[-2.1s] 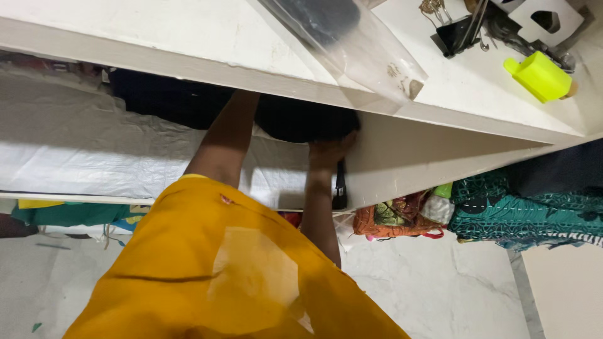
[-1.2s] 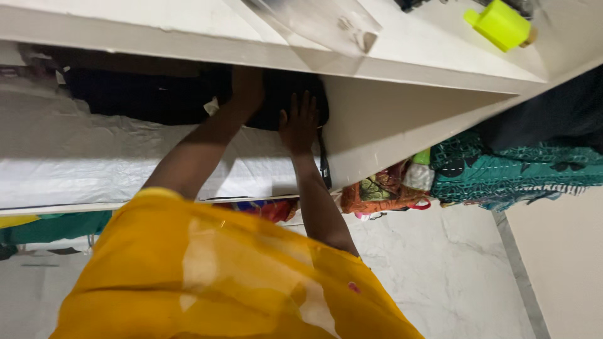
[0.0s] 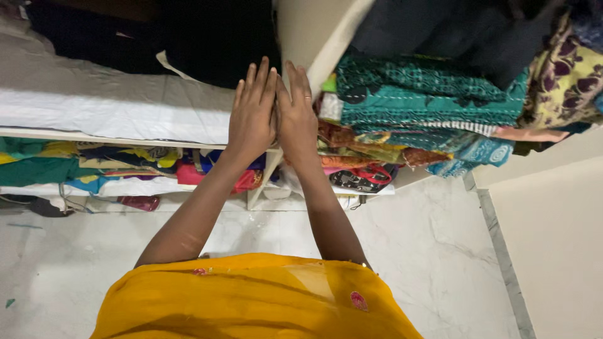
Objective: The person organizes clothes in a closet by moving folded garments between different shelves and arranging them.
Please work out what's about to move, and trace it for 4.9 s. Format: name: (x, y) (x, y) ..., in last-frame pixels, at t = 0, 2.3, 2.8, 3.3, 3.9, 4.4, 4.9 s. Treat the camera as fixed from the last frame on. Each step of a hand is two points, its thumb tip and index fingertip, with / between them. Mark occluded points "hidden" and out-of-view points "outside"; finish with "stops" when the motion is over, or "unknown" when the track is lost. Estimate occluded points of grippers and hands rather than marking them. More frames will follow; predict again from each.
blue-grey folded garment: hidden hidden hidden (565, 6) (487, 87) (467, 115) (224, 113)

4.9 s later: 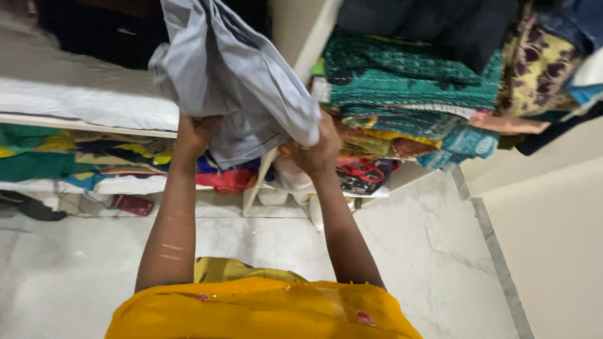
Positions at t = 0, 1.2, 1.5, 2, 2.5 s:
blue-grey folded garment: (240, 89) (203, 25) (217, 41) (220, 29) (206, 15)
left hand: (218, 120)/(204, 97) (173, 30)/outside (202, 26)/outside (204, 23)/outside (196, 83)/(199, 45)
right hand: (292, 131)/(312, 110) (242, 30)/(247, 22) (225, 39)/(240, 23) (217, 40)/(237, 23) (221, 76)/(228, 51)

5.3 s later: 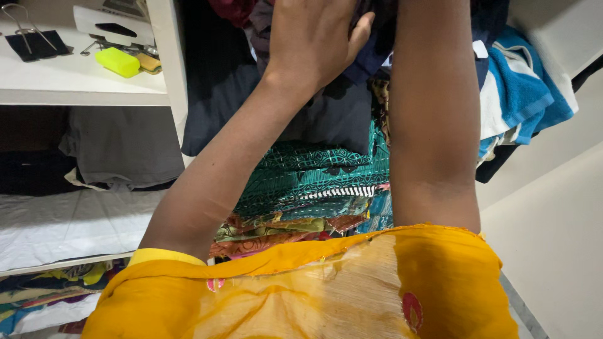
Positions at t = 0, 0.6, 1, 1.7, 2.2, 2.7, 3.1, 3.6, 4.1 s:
pale grey folded trousers: hidden hidden (314, 70) (333, 109) (290, 199) (114, 189) (85, 130) (125, 115) (117, 113)
left hand: (369, 9)/outside (340, 51)/(326, 15) (195, 78)/(244, 36) (267, 156)/(239, 102) (226, 214)/(187, 166) (76, 206)/(48, 175) (37, 125)/(11, 104) (97, 125)/(74, 88) (86, 116)/(83, 107)

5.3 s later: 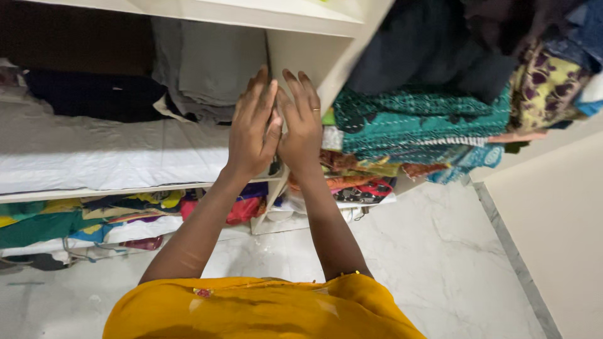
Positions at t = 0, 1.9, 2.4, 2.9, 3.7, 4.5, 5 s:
purple satin garment: hidden (525, 7) outside (484, 46) (404, 114) (288, 154) (198, 151)

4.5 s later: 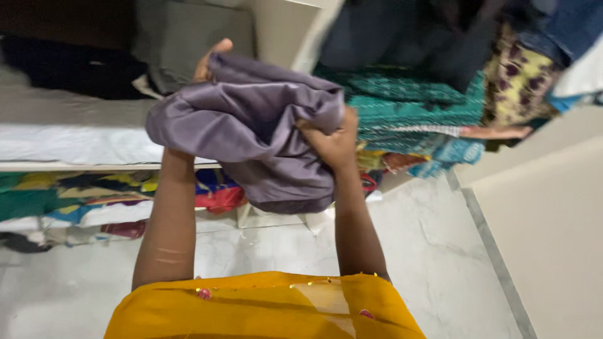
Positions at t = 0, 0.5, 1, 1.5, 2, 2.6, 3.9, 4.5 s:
purple satin garment: (264, 127) (176, 126) (182, 130) (192, 90) (202, 83) (201, 81) (133, 99) (119, 119)
left hand: (199, 91)/(217, 81) (101, 75)/(122, 76) (133, 87)/(139, 88) (122, 22)/outside (158, 44)/(144, 5) (156, 43)/(151, 22) (50, 86)/(62, 70) (58, 121)/(31, 115)
right hand: (301, 124)/(310, 116) (175, 76)/(185, 78) (181, 84)/(194, 84) (183, 45)/(213, 31) (192, 43)/(220, 30) (183, 58)/(196, 41) (163, 101)/(164, 87) (184, 103)/(186, 95)

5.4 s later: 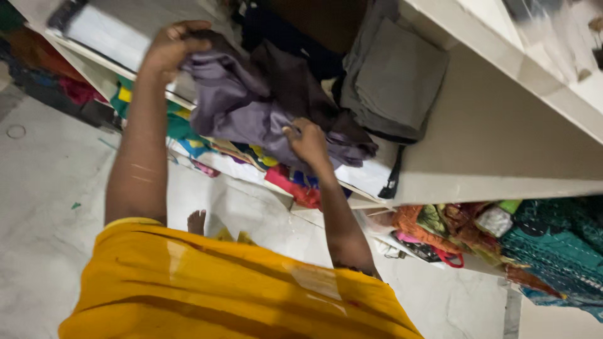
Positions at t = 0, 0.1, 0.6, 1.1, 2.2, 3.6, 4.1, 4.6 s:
purple satin garment: (264, 108) (250, 98) (212, 75) (212, 73) (202, 69) (205, 87) (193, 71) (208, 80)
left hand: (206, 47)/(206, 28) (176, 34)/(183, 14) (118, 22)/(110, 3) (146, 54)/(127, 36) (127, 43)/outside (193, 79)/(194, 66) (226, 94)/(229, 71) (226, 95)/(231, 65)
right hand: (286, 129)/(294, 125) (289, 118)/(294, 118) (258, 97)/(279, 91) (277, 105)/(281, 93) (320, 117)/(324, 111) (313, 130)/(335, 108) (295, 125)/(298, 113) (356, 120)/(364, 114)

